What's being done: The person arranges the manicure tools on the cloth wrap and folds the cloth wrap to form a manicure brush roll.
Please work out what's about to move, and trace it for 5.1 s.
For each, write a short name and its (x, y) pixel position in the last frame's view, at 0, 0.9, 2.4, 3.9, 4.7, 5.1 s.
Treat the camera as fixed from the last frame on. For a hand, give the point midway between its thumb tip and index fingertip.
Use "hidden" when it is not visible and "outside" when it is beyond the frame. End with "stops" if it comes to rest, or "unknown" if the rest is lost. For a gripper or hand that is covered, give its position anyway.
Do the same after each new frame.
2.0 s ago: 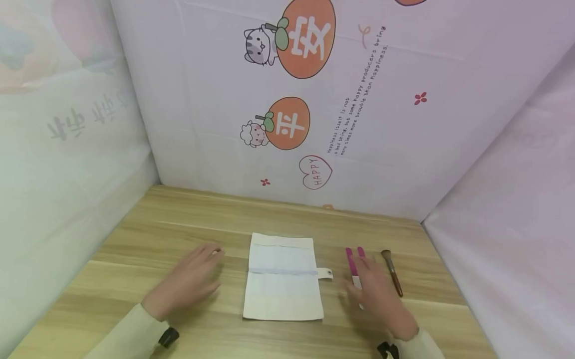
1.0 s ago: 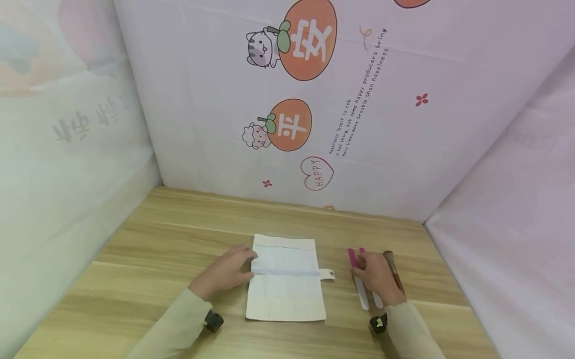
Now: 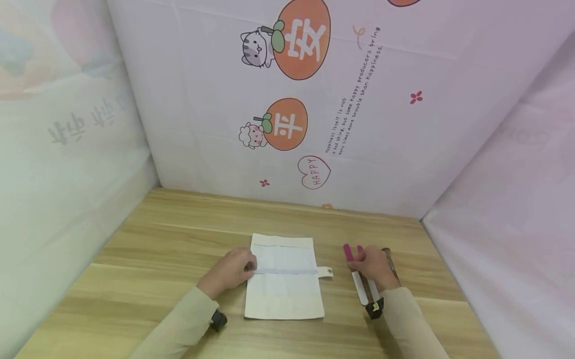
pink and white nail file: (355, 273) (333, 252) (258, 241) (257, 267) (256, 275) (258, 279)
right hand: (356, 267) (337, 241) (266, 233) (266, 249) (267, 256) (277, 254)

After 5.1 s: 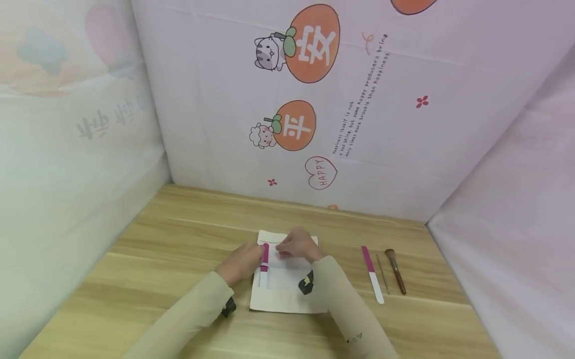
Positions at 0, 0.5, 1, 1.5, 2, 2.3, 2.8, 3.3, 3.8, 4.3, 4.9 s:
pink and white nail file: (372, 273) (372, 273) (372, 273) (373, 273) (372, 271) (363, 262) (340, 244) (306, 236) (288, 228) (282, 234) (279, 250)
left hand: (266, 261) (274, 261) stops
right hand: (283, 250) (350, 256) (376, 262) (376, 265) (371, 262) (364, 251) (341, 233) (309, 225) (295, 217) (289, 223) (288, 240)

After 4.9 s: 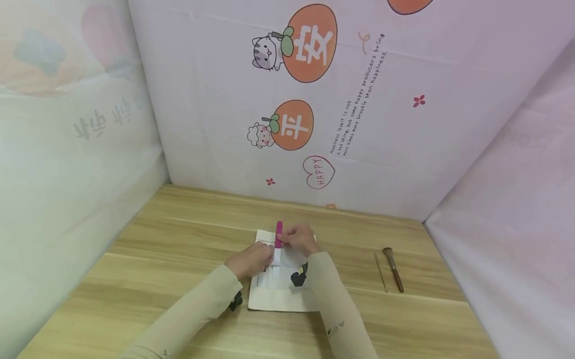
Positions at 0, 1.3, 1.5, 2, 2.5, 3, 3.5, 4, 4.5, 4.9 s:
pink and white nail file: (278, 249) (274, 265) (275, 266) (276, 271) stops
thin metal cuticle pusher: (381, 271) (381, 271) (381, 271) (381, 271) (381, 271) (381, 271) (381, 271) (381, 274) (376, 266) (355, 250)
left hand: (276, 263) (273, 264) (274, 263) (277, 262) (281, 259) (288, 260) (289, 264) stops
right hand: (286, 239) (282, 244) (284, 244) (285, 248) (321, 236) (370, 245) (384, 260) (385, 259) (380, 252) (357, 237)

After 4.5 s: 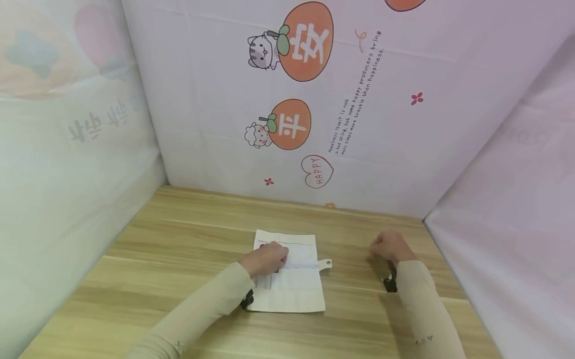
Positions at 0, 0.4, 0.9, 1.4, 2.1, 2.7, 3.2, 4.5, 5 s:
thin metal cuticle pusher: (376, 265) (354, 250) (320, 238) (297, 233) (286, 248) (286, 266) (286, 271) stops
right hand: (379, 251) (356, 236) (325, 222) (307, 218) (293, 233) (292, 247) (293, 255) (376, 242) (399, 251)

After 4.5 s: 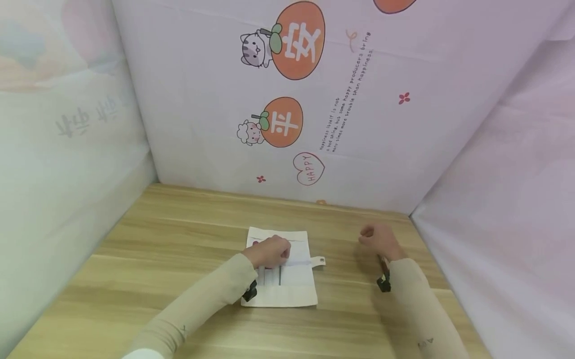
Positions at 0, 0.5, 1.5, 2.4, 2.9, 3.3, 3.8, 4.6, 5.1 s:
brown-handled brush: (384, 265) (382, 261) (377, 251) (329, 225) (305, 222) (296, 228) (290, 240) (289, 256) (290, 264)
right hand: (366, 237) (387, 245) (379, 240) (330, 213) (308, 210) (302, 218) (296, 228) (295, 243) (294, 251)

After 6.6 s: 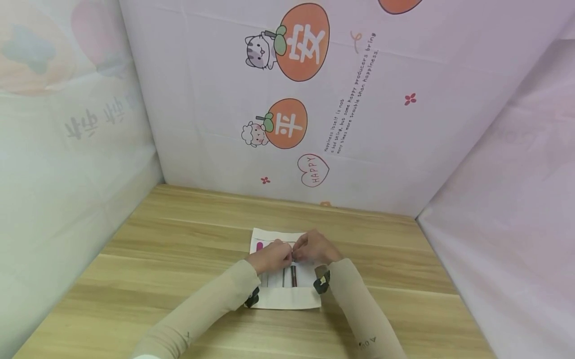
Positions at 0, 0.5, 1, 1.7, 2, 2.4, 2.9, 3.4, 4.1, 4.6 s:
pink and white nail file: (259, 269) (259, 269) (259, 269) (259, 269) (258, 270) (259, 271) (258, 275) (273, 286) (278, 294) (277, 295)
pink and white nail file: (272, 270) (272, 270) (272, 270) (272, 270) (273, 270) (273, 269) (269, 267) (276, 271) (278, 281) (277, 281)
thin metal cuticle pusher: (284, 272) (284, 272) (284, 272) (284, 272) (284, 271) (285, 269) (281, 260) (283, 260) (283, 269) (283, 270)
brown-handled brush: (294, 272) (294, 272) (294, 272) (294, 272) (294, 271) (294, 266) (289, 254) (287, 251) (286, 261) (285, 260)
left hand: (295, 263) (290, 255) (255, 230) (262, 230) (264, 229) (257, 229) (235, 244) (239, 279) (243, 290) (239, 285)
right hand: (300, 254) (307, 251) (330, 282) (325, 303) (324, 300) (327, 284) (332, 260) (326, 236) (320, 241) (330, 263)

